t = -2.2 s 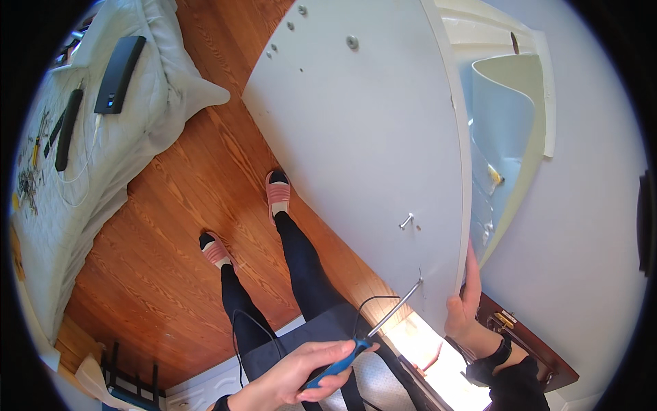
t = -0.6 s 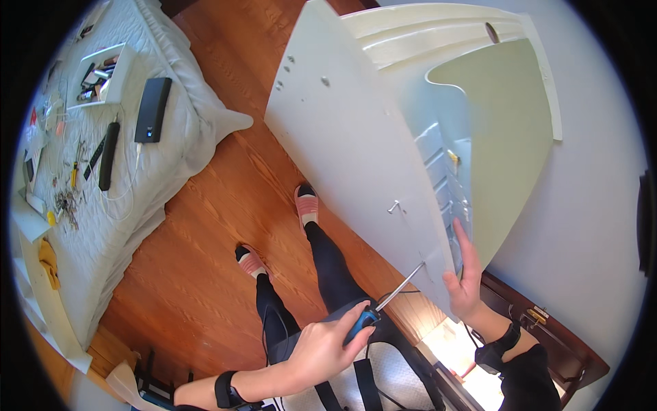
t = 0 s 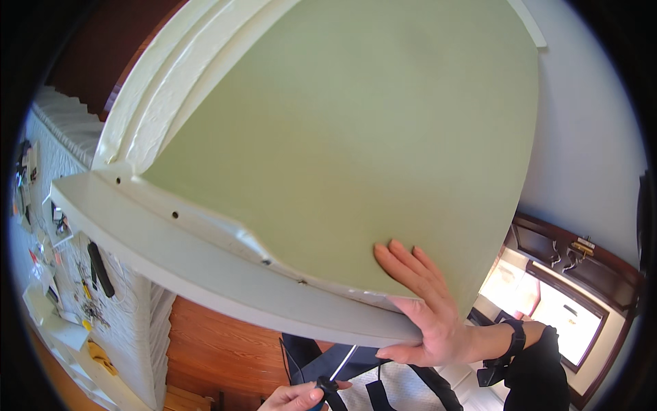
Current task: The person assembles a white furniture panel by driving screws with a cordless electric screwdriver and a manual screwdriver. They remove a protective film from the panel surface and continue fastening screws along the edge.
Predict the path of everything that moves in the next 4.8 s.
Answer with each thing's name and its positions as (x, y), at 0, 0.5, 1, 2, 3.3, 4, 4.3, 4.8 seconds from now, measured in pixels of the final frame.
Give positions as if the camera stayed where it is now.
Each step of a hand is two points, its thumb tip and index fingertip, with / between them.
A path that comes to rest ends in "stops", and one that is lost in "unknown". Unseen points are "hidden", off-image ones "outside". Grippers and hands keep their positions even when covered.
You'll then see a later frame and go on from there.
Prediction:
blue-handled screwdriver: (327, 385) (333, 372) (306, 355) (214, 356) (256, 357) (43, 309) (83, 368) (233, 388)
green mat with blue underside: (380, 128) (390, 123) (416, 121) (413, 110) (413, 110) (413, 110) (431, 97) (431, 101)
left hand: (327, 397)/(344, 389) (335, 382)/(334, 363) (310, 368)/(308, 349) (211, 372)/(222, 358) (252, 372)/(261, 360) unknown
right hand: (376, 359)/(380, 290) (373, 351)/(382, 284) (411, 296)/(396, 257) (391, 301)/(349, 280) (323, 283)/(283, 196) (262, 262)/(249, 209) (296, 169)/(323, 168) (341, 258)/(318, 177)

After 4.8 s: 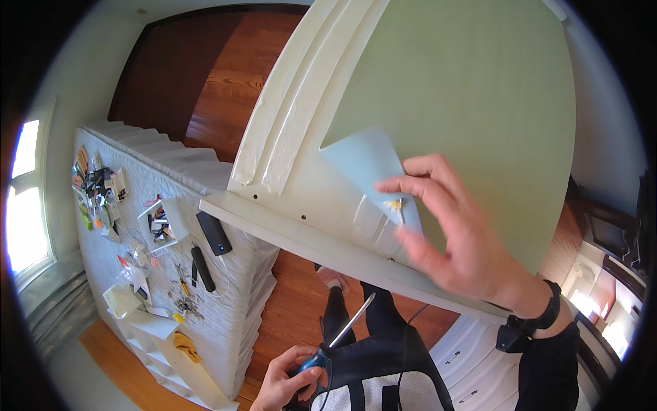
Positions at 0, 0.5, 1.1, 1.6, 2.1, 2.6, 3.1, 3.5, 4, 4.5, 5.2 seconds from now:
blue-handled screwdriver: (325, 351) (339, 332) (352, 323) (359, 329) (358, 327) (354, 332) (369, 334) (349, 327) (355, 331) (358, 329) (361, 332)
green mat with blue underside: (467, 118) (421, 140) stops
silver screw: (367, 271) (367, 271) (367, 271) (366, 267) (357, 269) (348, 268) (364, 266) (345, 273) (351, 268) stops
left hand: (317, 367)/(322, 352) (330, 349)/(338, 334) (343, 343)/(349, 326) (340, 329)/(375, 332) (357, 341)/(349, 318) (354, 345)/(350, 313) (352, 335)/(385, 343) (349, 340)/(346, 313) (351, 346)/(357, 320) (341, 324)/(377, 333) (343, 326)/(381, 337)
right hand: (412, 236)/(394, 188) (401, 274)/(366, 236) (409, 270)/(383, 221) (393, 280)/(381, 241) (394, 274)/(383, 237) (397, 273)/(387, 239) (397, 272)/(389, 235) (398, 271)/(388, 234) (405, 266)/(396, 235) stops

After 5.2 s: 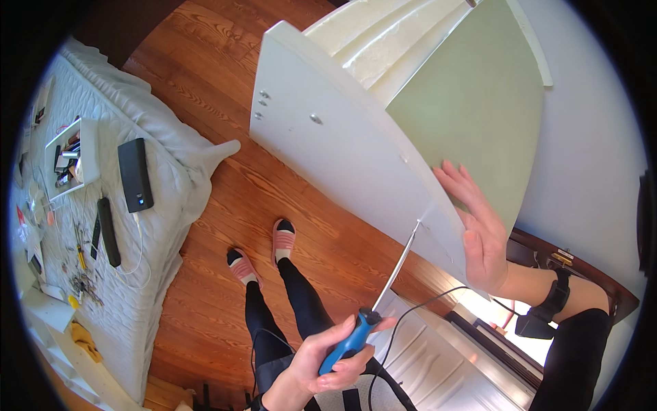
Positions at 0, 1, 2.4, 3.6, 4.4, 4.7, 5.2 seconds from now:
blue-handled screwdriver: (370, 316) (361, 314) (365, 316) (356, 314) (350, 310) (360, 308) (368, 310)
silver screw: (418, 224) (420, 226) (412, 223) hidden (404, 223) (414, 222) (416, 229)
left hand: (344, 312)/(394, 318) (357, 335)/(356, 312) (328, 316)/(367, 347) (353, 345)/(344, 341) (353, 339)/(333, 317) (347, 334)/(353, 330) (357, 338)/(351, 331)
right hand: (465, 225)/(437, 197) (466, 228)/(440, 200) (403, 253)/(392, 288) (385, 283)/(374, 327) (377, 263)/(366, 276) (392, 274)/(371, 305) (406, 269)/(395, 311)

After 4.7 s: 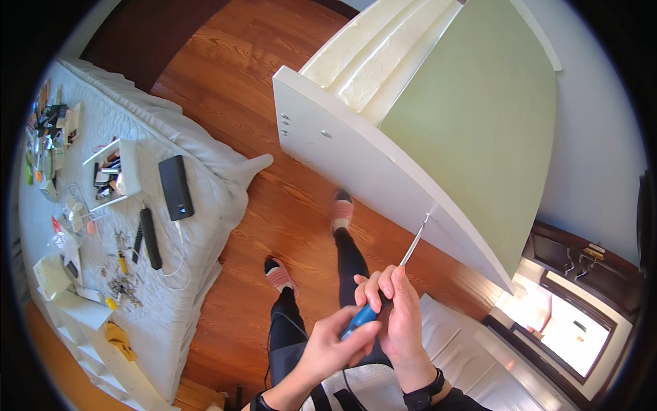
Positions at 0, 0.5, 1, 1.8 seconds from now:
left hand: (367, 322)/(376, 321) (378, 328)/(373, 323) (358, 309)/(380, 337) (357, 307)/(377, 340)
right hand: (407, 265)/(389, 295) (422, 261)/(412, 300) (419, 258)/(408, 288) (410, 264)/(397, 295)

